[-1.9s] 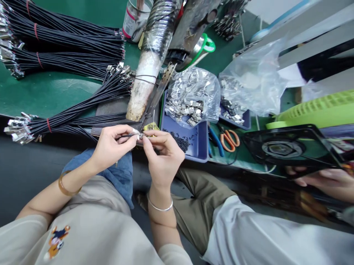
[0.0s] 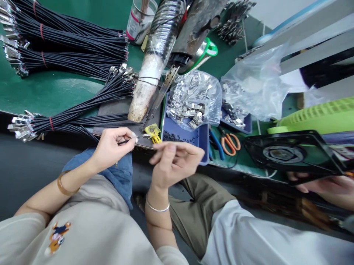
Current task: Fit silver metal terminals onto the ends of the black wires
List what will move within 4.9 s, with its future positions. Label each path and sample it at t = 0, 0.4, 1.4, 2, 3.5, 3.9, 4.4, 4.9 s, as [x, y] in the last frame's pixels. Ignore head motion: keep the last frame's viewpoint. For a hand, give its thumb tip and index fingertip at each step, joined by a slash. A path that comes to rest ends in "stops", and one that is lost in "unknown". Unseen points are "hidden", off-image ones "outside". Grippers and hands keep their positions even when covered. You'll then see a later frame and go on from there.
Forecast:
black cable with silver connector: [125, 141] [126, 151] [127, 145] [130, 146] [131, 133] [131, 133] [131, 136] [116, 148]
left hand: [137, 141]/[135, 144] [134, 158]/[129, 159] [137, 145]/[133, 151] [135, 147]/[132, 152] [137, 135]/[138, 140] [137, 133]/[139, 139] [139, 139]/[140, 144] [124, 147]/[125, 149]
right hand: [167, 143]/[164, 146] [175, 144]/[167, 148] [151, 147]/[152, 147] [145, 144]/[140, 150] [145, 137]/[146, 141] [145, 135]/[145, 138] [150, 141]/[150, 143] [185, 142]/[190, 144]

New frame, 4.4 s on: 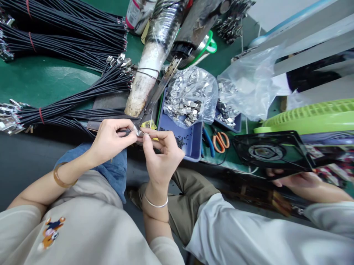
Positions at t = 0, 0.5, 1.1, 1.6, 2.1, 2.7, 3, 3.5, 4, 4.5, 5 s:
black cable with silver connector: [127, 132] [111, 143] [113, 128] [124, 138] [125, 136] [124, 139] [124, 142] [124, 141] [123, 135] [123, 134] [126, 129]
left hand: [135, 134]/[136, 139] [119, 143]/[121, 145] [117, 129]/[122, 130] [132, 144]/[131, 143] [137, 141]/[133, 147] [136, 146]/[130, 152] [135, 151]/[130, 154] [135, 146]/[132, 148] [133, 142]/[130, 144] [133, 141]/[128, 142] [136, 132]/[133, 138]
right hand: [146, 136]/[146, 139] [180, 138]/[185, 141] [172, 128]/[178, 129] [154, 142]/[157, 149] [139, 140]/[136, 141] [137, 144]/[135, 143] [137, 145]/[134, 147] [138, 144]/[137, 142] [159, 145]/[156, 145] [142, 143]/[142, 143] [139, 139]/[139, 143]

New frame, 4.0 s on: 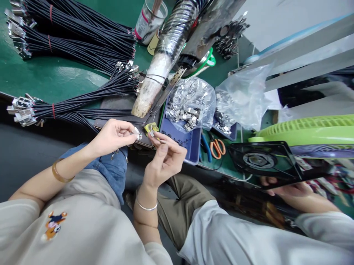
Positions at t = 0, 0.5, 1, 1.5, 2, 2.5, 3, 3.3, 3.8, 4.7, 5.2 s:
black cable with silver connector: [129, 132] [129, 132] [133, 128] [134, 125] [133, 126] [134, 128] [134, 125] [134, 126] [133, 127] stops
left hand: [139, 139]/[135, 142] [139, 139]/[134, 139] [142, 130]/[139, 136] [143, 127]/[138, 133] [143, 130]/[139, 136] [143, 130]/[144, 135] [144, 128]/[144, 132] [143, 130]/[143, 133] [143, 130]/[143, 134] [143, 129]/[140, 136] [142, 132]/[141, 134]
right hand: [164, 144]/[160, 144] [147, 142]/[148, 141] [144, 138]/[144, 142] [144, 135]/[143, 138] [144, 137]/[143, 141] [147, 134]/[146, 139] stops

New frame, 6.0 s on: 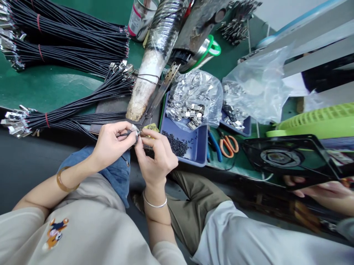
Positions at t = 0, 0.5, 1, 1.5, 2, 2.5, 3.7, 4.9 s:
black cable with silver connector: [128, 133] [127, 139] [122, 148] [126, 160] [126, 144] [125, 138] [123, 141] [127, 134]
thin silver wire: [154, 124] [158, 130] [163, 135] [183, 127] hidden hidden hidden hidden
left hand: [136, 136]/[136, 136] [134, 140]/[134, 144] [131, 149]/[134, 152] [130, 160]/[133, 166] [135, 151]/[131, 149] [135, 145]/[129, 143] [134, 145]/[133, 148] [136, 135]/[133, 140]
right hand: [140, 137]/[138, 143] [147, 142]/[147, 145] [160, 146]/[159, 150] [177, 140]/[175, 145] [173, 133]/[176, 136] [142, 144]/[141, 144] [155, 146]/[153, 141] [145, 138]/[146, 145]

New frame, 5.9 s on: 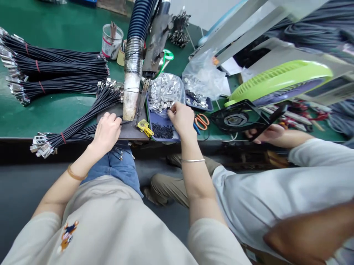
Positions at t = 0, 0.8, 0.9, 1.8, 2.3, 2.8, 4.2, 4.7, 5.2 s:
black cable with silver connector: [117, 124] [116, 154] [122, 155] [130, 135] [130, 136] [129, 137] [131, 129] stops
left hand: [118, 125]/[120, 128] [122, 161]/[125, 159] [132, 162]/[134, 161] [143, 138]/[137, 137] [142, 137]/[136, 139] [140, 139]/[136, 141] [138, 129]/[138, 131] stops
right hand: [169, 112]/[170, 113] [162, 121]/[166, 122] [162, 122]/[166, 123] [141, 135]/[140, 137] [141, 138]/[139, 139] [146, 137]/[146, 139] [143, 135]/[141, 138] stops

